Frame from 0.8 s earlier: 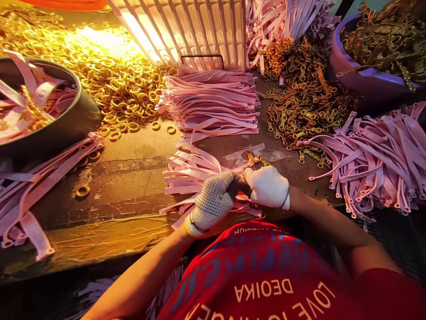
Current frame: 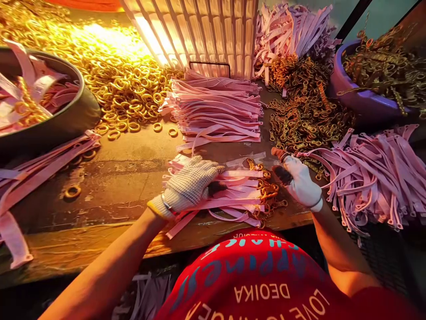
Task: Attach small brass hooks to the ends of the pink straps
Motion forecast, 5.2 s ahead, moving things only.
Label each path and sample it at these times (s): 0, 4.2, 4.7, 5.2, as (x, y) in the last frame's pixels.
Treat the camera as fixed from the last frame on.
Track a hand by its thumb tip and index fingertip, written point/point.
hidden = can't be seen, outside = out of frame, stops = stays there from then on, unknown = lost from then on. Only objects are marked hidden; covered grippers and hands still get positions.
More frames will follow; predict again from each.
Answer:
left hand: (224, 184)/(224, 171) (145, 123)/(148, 129) unknown

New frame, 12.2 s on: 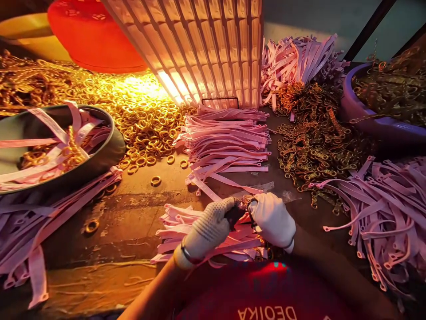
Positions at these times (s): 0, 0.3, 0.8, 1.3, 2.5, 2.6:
left hand: (242, 209)/(242, 215) (243, 212)/(247, 215) (234, 219)/(245, 215) (229, 203)/(234, 200) (252, 230)/(248, 240) (247, 229)/(249, 243)
right hand: (252, 202)/(255, 211) (262, 206)/(257, 209) (254, 214)/(252, 209) (279, 198)/(276, 198) (254, 226)/(250, 211) (254, 233)/(251, 215)

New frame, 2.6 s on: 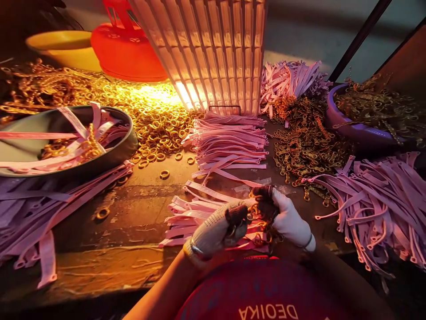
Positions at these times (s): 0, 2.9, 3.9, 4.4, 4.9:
pink strap: hidden (225, 176) (227, 192) (231, 194) (231, 200)
left hand: (250, 205)/(251, 219) (258, 193)/(255, 196) (246, 216)/(239, 232) (248, 220)/(246, 230) unknown
right hand: (255, 209)/(252, 195) (277, 208)/(268, 197) (257, 219)/(251, 214) (260, 225)/(253, 213) (262, 225)/(259, 219)

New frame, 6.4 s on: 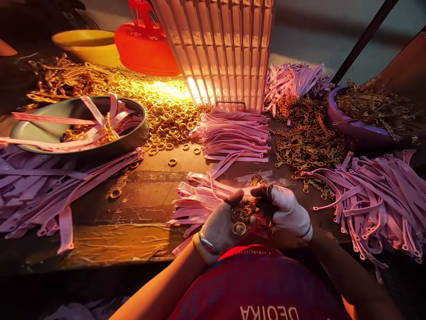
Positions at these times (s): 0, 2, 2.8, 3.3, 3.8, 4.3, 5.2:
handful of brass rings: (240, 221) (226, 187) hidden hidden hidden hidden hidden
pink strap: hidden (243, 156) (244, 161) (245, 166) (245, 176) (250, 179) (237, 186)
left hand: (249, 195)/(257, 200) (231, 174)/(233, 173) (245, 189)/(247, 193) (252, 194)/(256, 191) (249, 202)/(241, 215) (252, 205)/(247, 217) (223, 183)/(228, 189)

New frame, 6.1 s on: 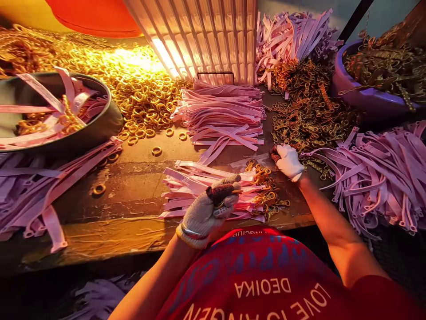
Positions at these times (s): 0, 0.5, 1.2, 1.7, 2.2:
handful of brass rings: (220, 205) (224, 213) (225, 220) (208, 225) (221, 220)
small brass hook: (274, 155) (252, 189) (247, 190) (251, 183) (235, 196)
left hand: (235, 189)/(238, 180) (242, 190)/(245, 189) (243, 197)/(245, 199) (223, 198)/(232, 188) (235, 193)/(235, 208)
right hand: (273, 156)/(272, 153) (249, 203)/(238, 197) (250, 196)/(253, 185) (252, 183)/(256, 173) (244, 205)/(230, 187)

